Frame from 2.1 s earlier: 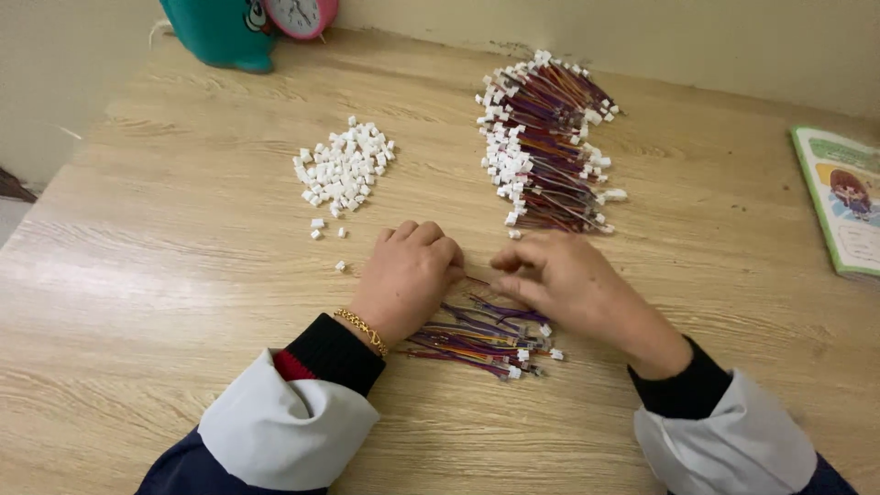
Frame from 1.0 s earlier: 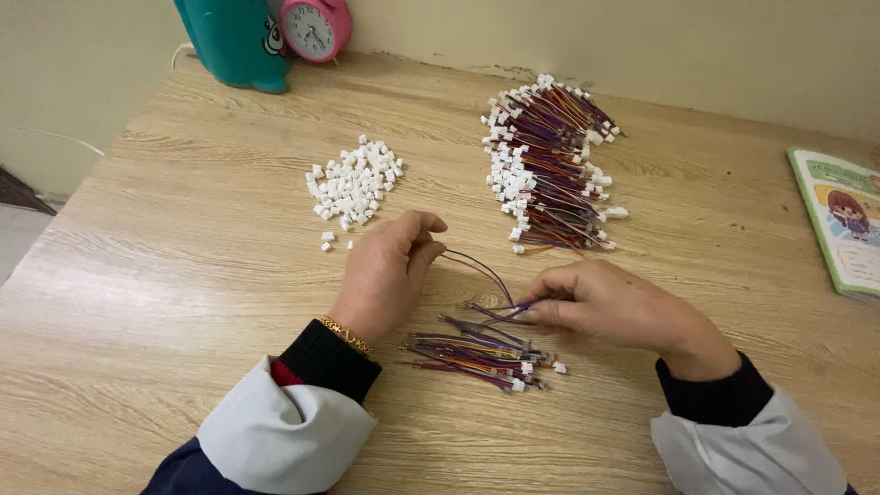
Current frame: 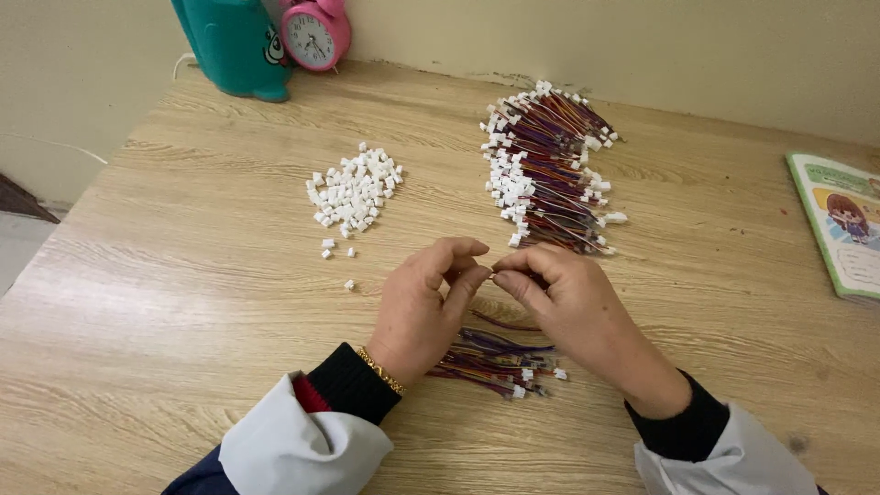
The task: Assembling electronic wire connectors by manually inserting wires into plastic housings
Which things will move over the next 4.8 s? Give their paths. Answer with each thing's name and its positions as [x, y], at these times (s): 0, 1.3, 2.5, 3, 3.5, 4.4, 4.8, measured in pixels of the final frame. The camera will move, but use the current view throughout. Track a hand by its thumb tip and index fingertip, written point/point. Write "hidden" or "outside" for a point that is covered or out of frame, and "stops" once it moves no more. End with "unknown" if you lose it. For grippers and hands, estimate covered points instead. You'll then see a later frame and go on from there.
left hand: [485, 269]/[485, 248] [488, 278]/[490, 274] [368, 229]/[362, 223] [419, 233]/[423, 223] [474, 266]/[489, 261] [477, 270]/[492, 265] [483, 276]/[493, 269]
right hand: [499, 268]/[492, 268] [506, 273]/[500, 270] [513, 273]/[508, 273] [517, 271]/[513, 270] [509, 277]/[504, 282] [511, 276]/[514, 280] [509, 279]/[512, 284]

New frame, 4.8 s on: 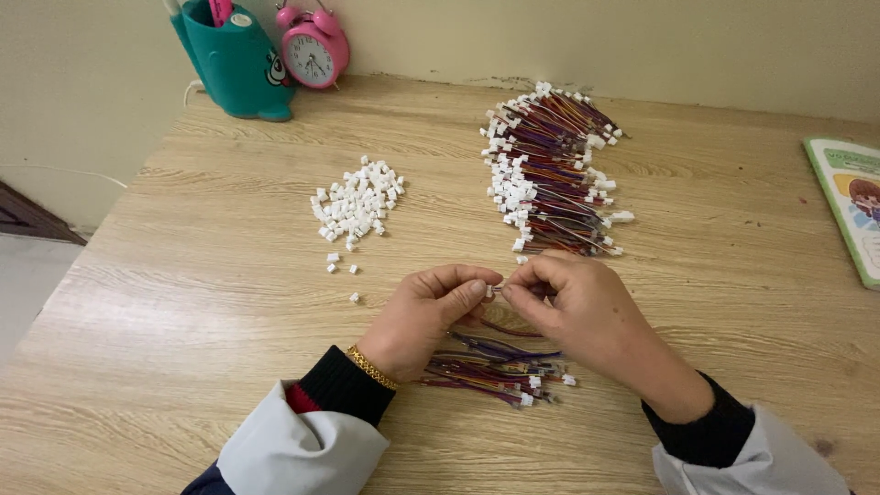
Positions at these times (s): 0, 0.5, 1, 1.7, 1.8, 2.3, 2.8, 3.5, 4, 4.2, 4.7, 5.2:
red and black wire pair: [503, 289] [510, 272] [553, 200] hidden hidden hidden hidden hidden hidden hidden hidden hidden
red and purple wire pair: [516, 333] [516, 333] [516, 333] [490, 298] [492, 297] [494, 285] [488, 285] [500, 278] stops
white plastic connector housing: [490, 290] [492, 271] [530, 197] hidden hidden hidden hidden hidden hidden hidden hidden hidden
left hand: [484, 285]/[495, 278] [486, 273]/[487, 248] [474, 288]/[477, 273] [482, 299]/[473, 291] [483, 294]/[471, 286] [486, 287]/[486, 269] [486, 281]/[486, 271] [386, 234]/[383, 229] [470, 275]/[480, 263] [474, 278]/[485, 264] [472, 281]/[480, 269] [473, 281]/[479, 270]
right hand: [509, 288]/[513, 292] [510, 266]/[508, 269] [541, 196]/[541, 190] [495, 305]/[497, 300] [498, 301]/[496, 303] [507, 286]/[496, 290] [501, 281]/[492, 280] [512, 277]/[508, 280] stops

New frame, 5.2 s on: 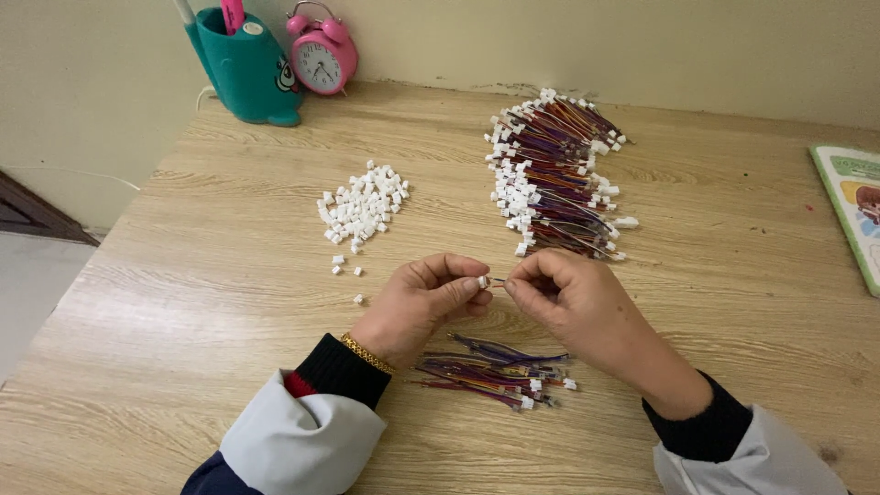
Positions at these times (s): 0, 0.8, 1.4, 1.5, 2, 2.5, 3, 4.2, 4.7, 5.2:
red and purple wire pair: [502, 282] [502, 284] [502, 286] [502, 287] [505, 287] [507, 282] [547, 189] hidden hidden hidden
purple wire pair: [512, 353] [512, 353] [512, 353] [512, 353] [512, 353] [512, 353] [512, 353] [512, 353] [535, 321] [529, 303]
white plastic connector housing: [483, 282] [488, 283] [487, 282] [489, 284] [492, 285] [496, 282] [531, 191] hidden hidden hidden
left hand: [476, 284]/[482, 274] [481, 286]/[487, 276] [478, 282]/[486, 274] [481, 285]/[489, 276] [483, 285]/[489, 277] [489, 282]/[492, 268] [374, 229]/[379, 221] [468, 260]/[464, 254] [471, 279]/[483, 272] [492, 289]/[495, 285]
right hand: [511, 283]/[513, 286] [506, 286]/[513, 289] [509, 283]/[515, 293] [511, 286]/[514, 295] [510, 287]/[516, 295] [508, 284]/[500, 281] [546, 186]/[547, 180] [538, 357]/[542, 354] [557, 336]/[566, 336] [559, 321]/[560, 328]

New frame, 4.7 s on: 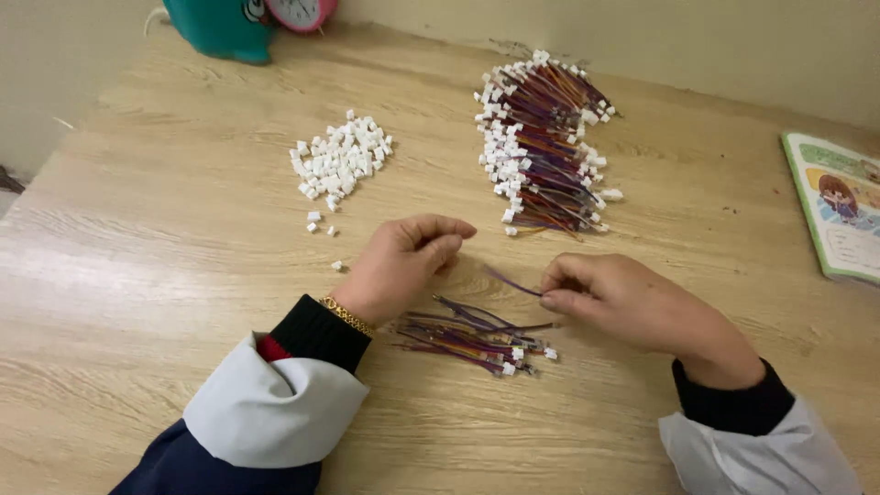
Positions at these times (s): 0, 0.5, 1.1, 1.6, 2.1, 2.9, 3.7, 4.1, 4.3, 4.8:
purple wire pair: [520, 286] [516, 268] [498, 250] [488, 232] [493, 228] [487, 234] [487, 238] [484, 233] [508, 202] [550, 156]
white plastic connector housing: hidden hidden hidden hidden [465, 233] [462, 223] [472, 232] [474, 232] [488, 198] [527, 155]
left hand: [457, 242]/[469, 235] [480, 252]/[482, 249] [478, 233]/[479, 239] [476, 231]/[478, 232] [460, 231]/[473, 218] [453, 218]/[461, 216] [467, 231]/[471, 227] [473, 232]/[474, 223] [469, 225]/[459, 197] [447, 254]/[455, 239]
right hand: [541, 302]/[549, 303] [544, 287]/[543, 294] [509, 251]/[504, 253] [494, 229]/[490, 233] [503, 226]/[499, 234] [500, 232]/[492, 238] [498, 234]/[496, 240] [496, 229]/[492, 235] [505, 206]/[504, 213] [545, 155]/[548, 151]

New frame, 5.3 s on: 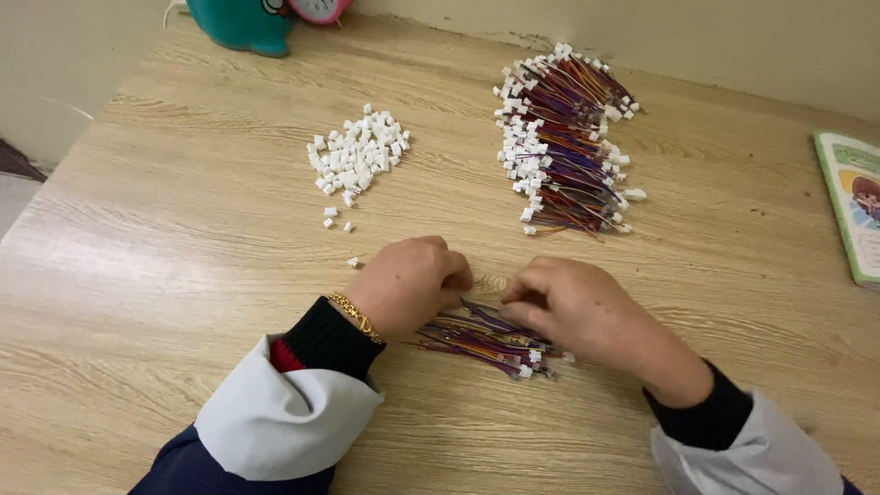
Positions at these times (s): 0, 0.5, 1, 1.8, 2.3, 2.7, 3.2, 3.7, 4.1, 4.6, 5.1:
dark purple wire pair: [492, 311] [507, 278] [504, 283] [507, 262] [513, 239] [513, 231] [512, 234] [512, 229] [507, 233] stops
left hand: [457, 298]/[461, 287] [453, 296]/[465, 260] [484, 281]/[481, 274] [488, 252]/[484, 261] [383, 172]/[390, 157] [391, 174]/[383, 157] [381, 174]/[381, 166] [439, 198]/[435, 191] [495, 240]/[494, 235] [498, 239]/[499, 236] [491, 239]/[497, 241]
right hand: [504, 303]/[509, 303] [523, 292]/[537, 286] [520, 294]/[535, 292] [520, 269]/[517, 246] [522, 239]/[516, 241] [523, 235]/[519, 237] [521, 236]/[520, 239] [524, 236]/[521, 240] [520, 237]/[514, 240] [516, 239]/[510, 241] [511, 238]/[505, 240]

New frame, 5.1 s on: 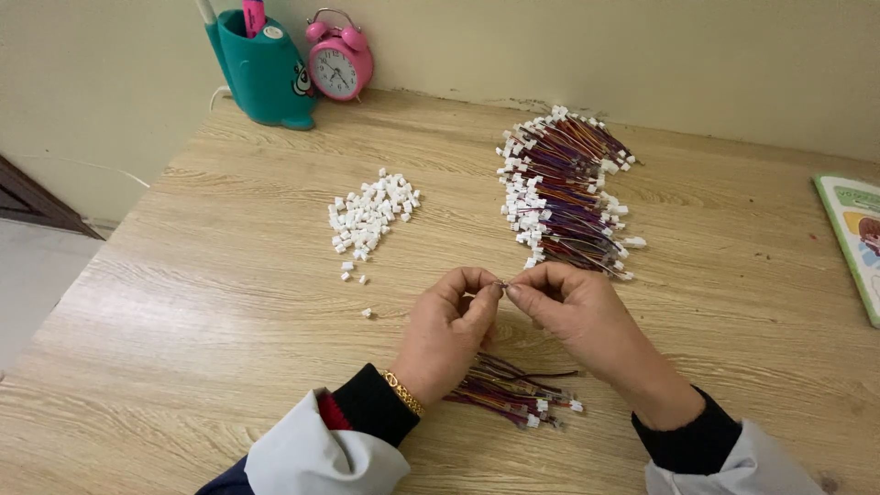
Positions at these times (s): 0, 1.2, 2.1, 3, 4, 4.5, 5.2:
dark purple wire pair: [505, 286] [502, 292] [503, 291] [503, 293] [503, 292] [511, 296] [564, 208]
white plastic connector housing: hidden [487, 285] [489, 286] [490, 288] [491, 286] [500, 293] [549, 205]
left hand: [494, 291]/[500, 292] [475, 275]/[491, 276] [478, 276]/[494, 278] [478, 278]/[494, 280] [480, 275]/[494, 279] [486, 282]/[499, 284] [376, 215]/[382, 206]
right hand: [512, 290]/[507, 291] [512, 296]/[508, 296] [514, 296]/[511, 294] [510, 293]/[509, 295] [513, 293]/[512, 296] [512, 296]/[514, 298] [565, 208]/[566, 202]

